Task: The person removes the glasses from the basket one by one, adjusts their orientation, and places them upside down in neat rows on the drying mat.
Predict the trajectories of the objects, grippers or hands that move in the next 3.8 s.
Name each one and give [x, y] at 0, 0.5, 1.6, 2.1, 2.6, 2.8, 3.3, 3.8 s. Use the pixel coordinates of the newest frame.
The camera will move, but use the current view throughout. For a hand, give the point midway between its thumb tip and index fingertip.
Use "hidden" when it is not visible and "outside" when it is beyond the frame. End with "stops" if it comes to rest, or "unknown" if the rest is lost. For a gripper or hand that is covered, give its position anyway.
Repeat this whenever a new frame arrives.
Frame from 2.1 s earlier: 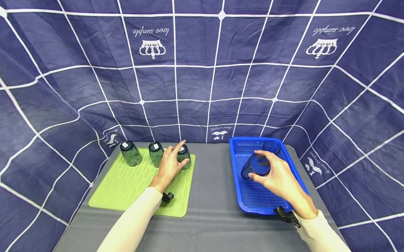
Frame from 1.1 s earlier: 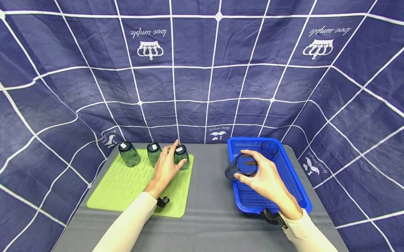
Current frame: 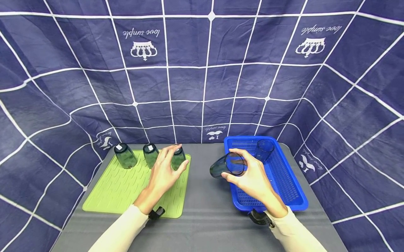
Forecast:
dark translucent drinking glass: [228, 165] [225, 165] [216, 168] [211, 167] [209, 168] stops
left hand: [181, 154] [188, 157] [193, 164] [194, 165] [198, 168] [199, 169] [202, 172] [203, 173]
right hand: [224, 164] [223, 164] [216, 166] [219, 163] [218, 164] stops

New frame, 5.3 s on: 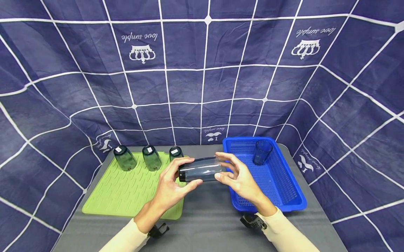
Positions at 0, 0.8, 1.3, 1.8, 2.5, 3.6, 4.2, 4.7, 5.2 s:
dark translucent drinking glass: [199, 170] [192, 169] [187, 168] [181, 167] [172, 167] [158, 169] [149, 169] [144, 171] [139, 171]
left hand: [195, 173] [185, 171] [179, 171] [175, 170] [162, 168] [150, 168] [143, 167] [139, 167] [133, 167]
right hand: [214, 167] [219, 165] [225, 165] [231, 162] [242, 157] [253, 153] [257, 151] [260, 148] [262, 146]

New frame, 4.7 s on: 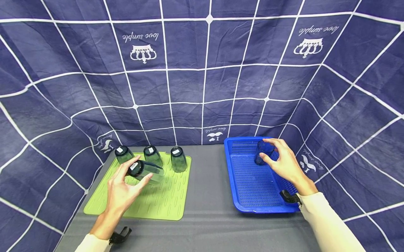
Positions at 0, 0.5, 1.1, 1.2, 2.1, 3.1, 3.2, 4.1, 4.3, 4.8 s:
dark translucent drinking glass: [145, 172] [140, 172] [135, 173] [135, 173] [126, 173] [119, 175] stops
left hand: [140, 168] [135, 167] [130, 166] [129, 166] [119, 166] [113, 167] stops

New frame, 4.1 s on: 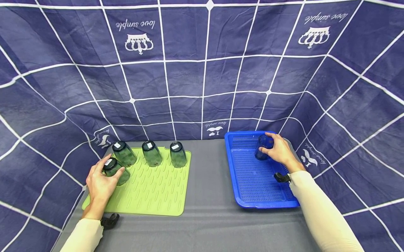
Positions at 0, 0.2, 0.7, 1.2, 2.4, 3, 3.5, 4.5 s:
dark translucent drinking glass: [264, 147] [264, 147] [264, 147] [265, 148] [266, 152] [267, 154] [267, 155] [263, 154]
right hand: [263, 141] [263, 141] [263, 142] [263, 142] [266, 147] [267, 149] [266, 148] [262, 148]

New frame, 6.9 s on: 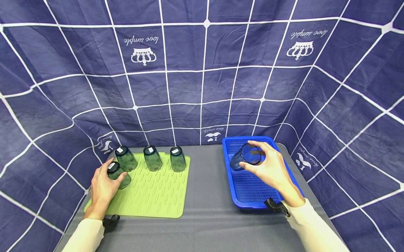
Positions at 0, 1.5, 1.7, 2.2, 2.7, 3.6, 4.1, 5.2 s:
dark translucent drinking glass: [246, 157] [231, 164] [229, 166] [221, 168] [214, 167] [205, 168] stops
left hand: [113, 168] [130, 160] [137, 162] [157, 167] [173, 168] [191, 170] [200, 171] [200, 173]
right hand: [243, 154] [230, 162] [230, 164] [224, 165] [218, 165] [215, 164] [215, 164] [217, 167]

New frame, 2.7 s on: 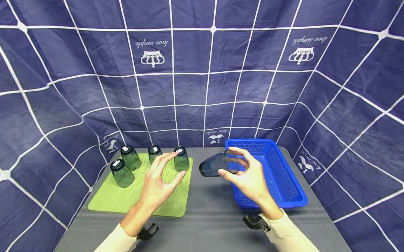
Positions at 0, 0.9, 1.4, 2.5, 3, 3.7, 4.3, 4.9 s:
dark translucent drinking glass: [218, 164] [209, 165] [209, 164] [208, 167] [209, 168] [207, 166] [205, 167] [201, 167]
left hand: [178, 164] [195, 166] [204, 167] [205, 170] [205, 170] [199, 168] [196, 167] [193, 168]

